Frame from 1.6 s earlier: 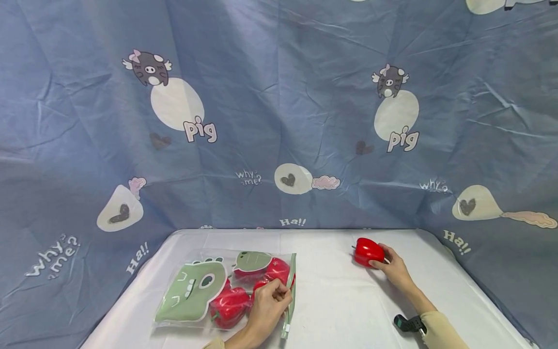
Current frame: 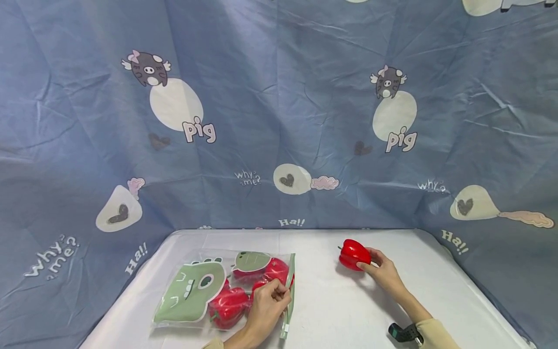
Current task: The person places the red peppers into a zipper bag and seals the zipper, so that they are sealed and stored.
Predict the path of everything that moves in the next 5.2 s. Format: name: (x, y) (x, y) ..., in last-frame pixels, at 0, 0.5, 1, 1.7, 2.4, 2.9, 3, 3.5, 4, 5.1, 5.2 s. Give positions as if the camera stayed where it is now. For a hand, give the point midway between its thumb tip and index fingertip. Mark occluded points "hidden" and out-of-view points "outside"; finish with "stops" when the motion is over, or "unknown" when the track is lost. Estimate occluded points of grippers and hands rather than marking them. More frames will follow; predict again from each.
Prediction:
red bell pepper: (355, 255) (343, 260) (332, 267) (320, 276) (310, 280) (304, 284) (302, 284) (296, 285) (291, 287) (276, 284) (275, 284)
right hand: (356, 255) (344, 260) (332, 267) (320, 274) (311, 278) (304, 280) (303, 280) (298, 282) (296, 282) (281, 285) (280, 285)

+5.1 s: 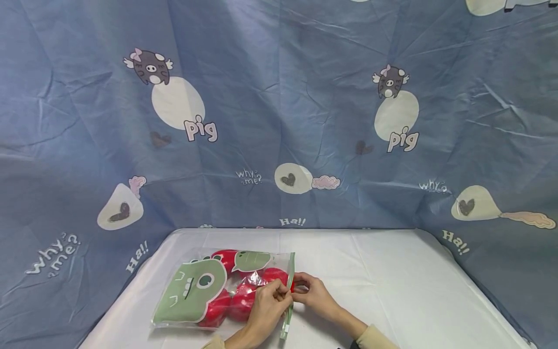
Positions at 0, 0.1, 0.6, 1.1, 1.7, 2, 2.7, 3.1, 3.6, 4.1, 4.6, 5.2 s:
left hand: (285, 296) (285, 295) (285, 296) (286, 295) (286, 297) (285, 307) (282, 344) stops
right hand: (282, 285) (281, 285) (280, 286) (282, 287) (293, 289) (295, 291) (283, 332) (281, 334) (281, 322) (281, 309) (283, 290) unknown

